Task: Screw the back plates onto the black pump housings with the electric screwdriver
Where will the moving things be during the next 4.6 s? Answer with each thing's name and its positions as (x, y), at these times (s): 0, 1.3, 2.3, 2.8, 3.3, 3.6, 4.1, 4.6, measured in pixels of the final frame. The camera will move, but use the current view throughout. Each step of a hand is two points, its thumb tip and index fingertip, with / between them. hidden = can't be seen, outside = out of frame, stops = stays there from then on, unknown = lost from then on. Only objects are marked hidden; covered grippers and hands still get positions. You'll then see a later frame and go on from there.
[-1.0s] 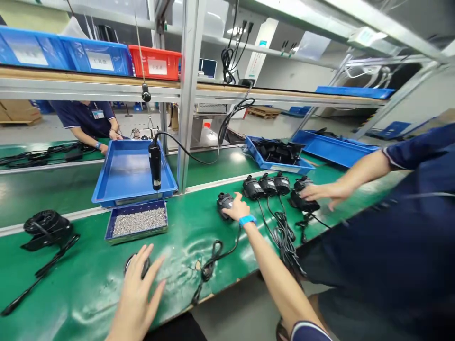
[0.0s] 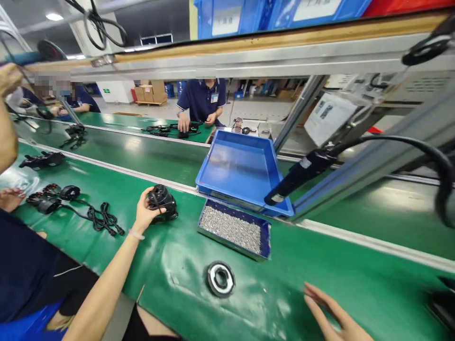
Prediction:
black pump housing with cord: (162, 202) (224, 278) stops
left hand: (165, 209)/(154, 189) (197, 254)/(203, 224) (217, 215)/(216, 215) (217, 217)/(214, 219) (209, 217)/(211, 216) (187, 239)/(184, 233) (212, 284)/(209, 286) (199, 259)/(201, 257)
right hand: (305, 300)/(298, 281) (228, 232)/(232, 232) (257, 250)/(251, 252) (244, 304)/(239, 306) (255, 294)/(249, 296) (237, 295)/(236, 291) (259, 293)/(257, 293) (246, 303)/(240, 308)

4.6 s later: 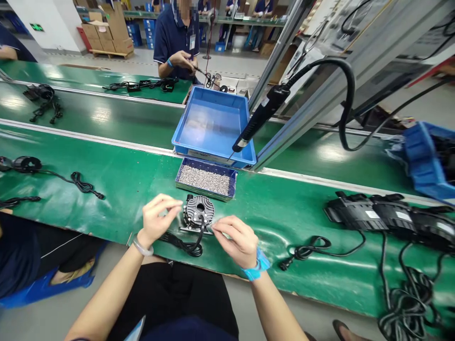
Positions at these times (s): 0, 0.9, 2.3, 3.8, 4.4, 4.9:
black electric screwdriver: (261, 117) (261, 117) (261, 117) (311, 155) (297, 159) (304, 165)
left hand: (179, 205)/(181, 203) (197, 179)/(196, 182) (188, 229)/(194, 203) (201, 232)/(200, 203) (202, 233)/(201, 204) (203, 236)/(202, 205)
right hand: (215, 226)/(211, 230) (208, 186)/(211, 185) (216, 207)/(213, 209) unknown

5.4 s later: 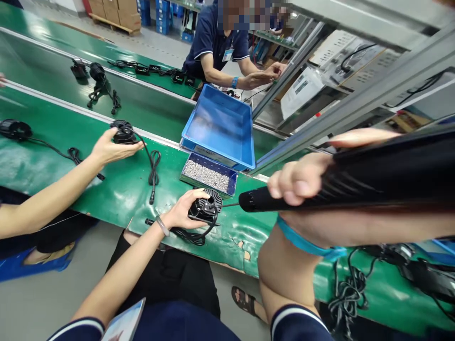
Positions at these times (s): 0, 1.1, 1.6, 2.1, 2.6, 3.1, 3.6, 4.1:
black pump housing with cord: (205, 207) (211, 206) (213, 212) (212, 209) (205, 205) stops
black electric screwdriver: (355, 178) hidden (252, 158) (271, 159) (312, 165) (373, 173) (369, 184) (340, 197)
left hand: (206, 224)/(209, 198) (217, 223)/(211, 198) (221, 225)/(214, 203) (220, 225)/(213, 200) (208, 213)/(222, 197) (209, 216)/(217, 200) stops

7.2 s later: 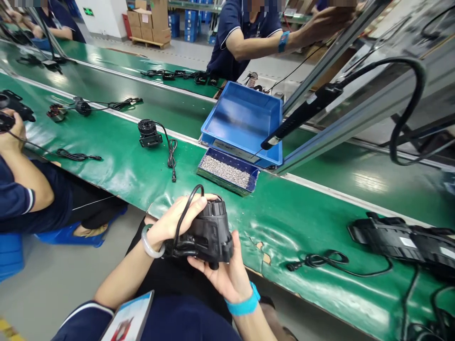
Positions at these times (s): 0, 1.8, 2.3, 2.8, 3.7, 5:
black pump housing with cord: (208, 230) hidden (376, 209) stops
black pump housing with cord: (149, 133) (149, 133) (149, 135) (175, 177) (223, 197) (223, 197)
left hand: (206, 199)/(220, 194) (202, 200)/(211, 193) (156, 141)/(145, 128) (174, 196)/(164, 169) (211, 222)/(219, 188) (210, 165)/(212, 166)

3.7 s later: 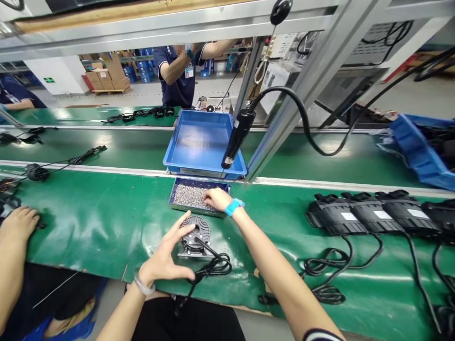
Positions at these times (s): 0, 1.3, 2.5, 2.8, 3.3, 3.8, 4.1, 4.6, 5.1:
black electric screwdriver: (237, 137) (237, 137) (237, 137) (237, 137) (237, 137) (237, 133) (240, 144) (263, 183) (241, 209)
left hand: (191, 270)/(192, 224) (179, 198)/(183, 198) (191, 198)/(189, 196) (185, 200)/(186, 201) (184, 211)/(186, 206) (189, 220)/(194, 221) (183, 241)/(191, 220) (188, 217)/(194, 215) (189, 216)/(194, 217)
right hand: (200, 201)/(202, 199) (216, 245)/(208, 248) (208, 207)/(209, 212) (208, 223)/(209, 224) (213, 226)/(207, 225) (228, 140)/(243, 118) (228, 148)/(242, 135) (271, 179)/(275, 149) (258, 203)/(260, 163)

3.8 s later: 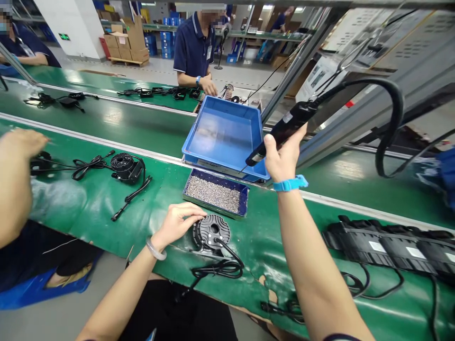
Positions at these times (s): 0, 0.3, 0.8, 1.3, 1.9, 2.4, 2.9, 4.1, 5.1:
black electric screwdriver: (281, 132) (289, 146) hidden hidden hidden hidden hidden hidden hidden
left hand: (203, 215)/(208, 217) (196, 235)/(205, 216) (202, 212)/(207, 210) (204, 211)/(208, 213) (202, 250)/(207, 208) (212, 253)/(206, 210) (213, 263)/(210, 212) (211, 257)/(209, 222) (218, 258)/(217, 223)
right hand: (262, 137)/(286, 115) (265, 147)/(284, 134) (374, 206)/(373, 163) (358, 236)/(357, 180) unknown

